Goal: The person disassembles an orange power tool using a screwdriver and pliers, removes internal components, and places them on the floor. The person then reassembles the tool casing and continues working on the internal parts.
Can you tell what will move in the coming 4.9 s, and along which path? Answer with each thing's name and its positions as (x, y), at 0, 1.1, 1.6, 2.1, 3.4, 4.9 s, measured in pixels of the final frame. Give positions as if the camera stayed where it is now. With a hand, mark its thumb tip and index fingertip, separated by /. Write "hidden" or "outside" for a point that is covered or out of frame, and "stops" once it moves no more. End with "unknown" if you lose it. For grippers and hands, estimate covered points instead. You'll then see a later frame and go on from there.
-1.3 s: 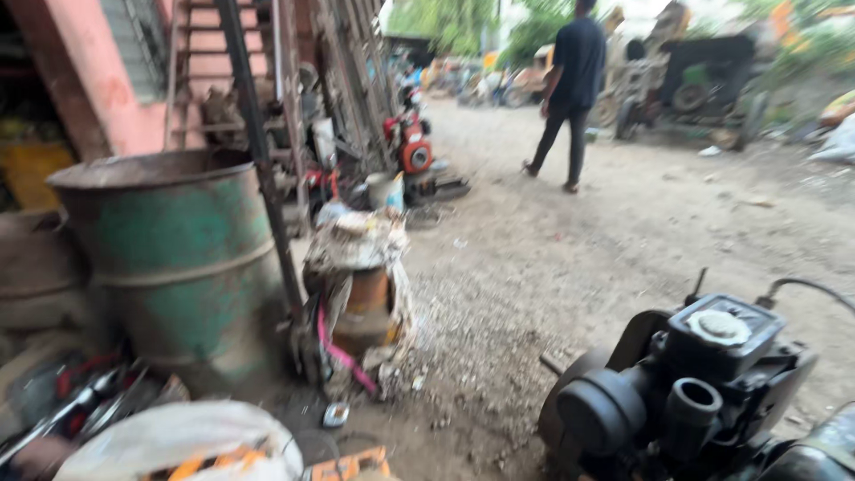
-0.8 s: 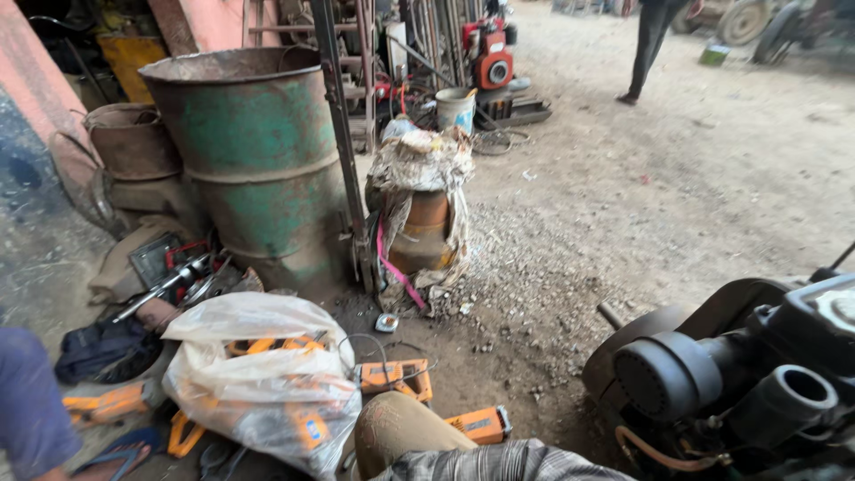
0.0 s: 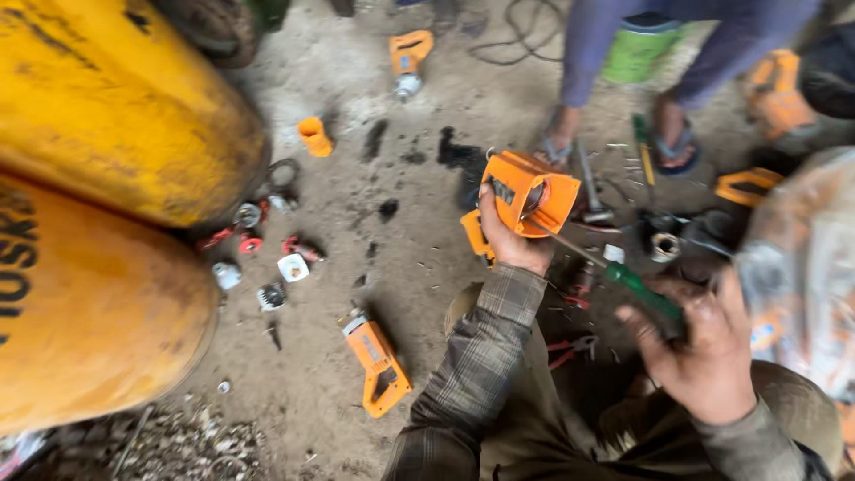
orange power tool motor housing: (530, 195) hidden hidden (522, 209) (581, 201) (611, 223)
green-handled screwdriver: (619, 274) hidden hidden hidden hidden (763, 232)

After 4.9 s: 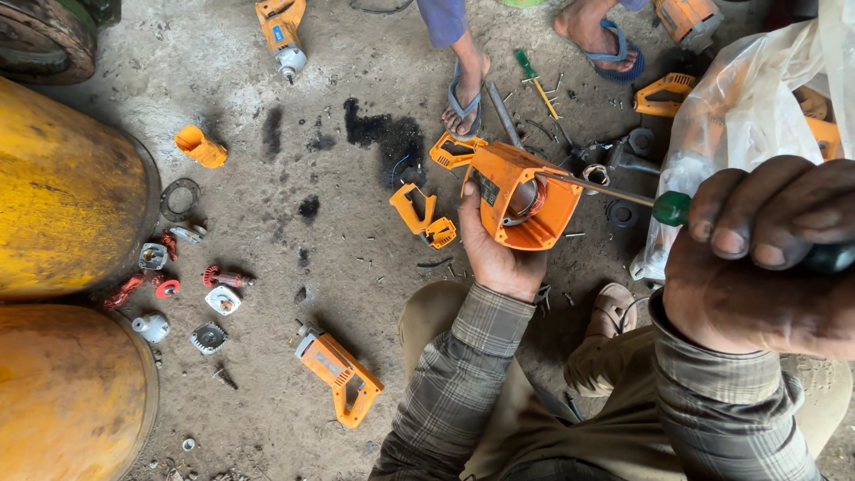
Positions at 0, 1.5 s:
orange power tool motor housing: (524, 196) (480, 197)
green-handled screwdriver: (675, 208) (625, 232)
left hand: (466, 190)/(505, 162) (471, 199)/(451, 168)
right hand: (845, 261)/(774, 242) (653, 245)/(635, 239)

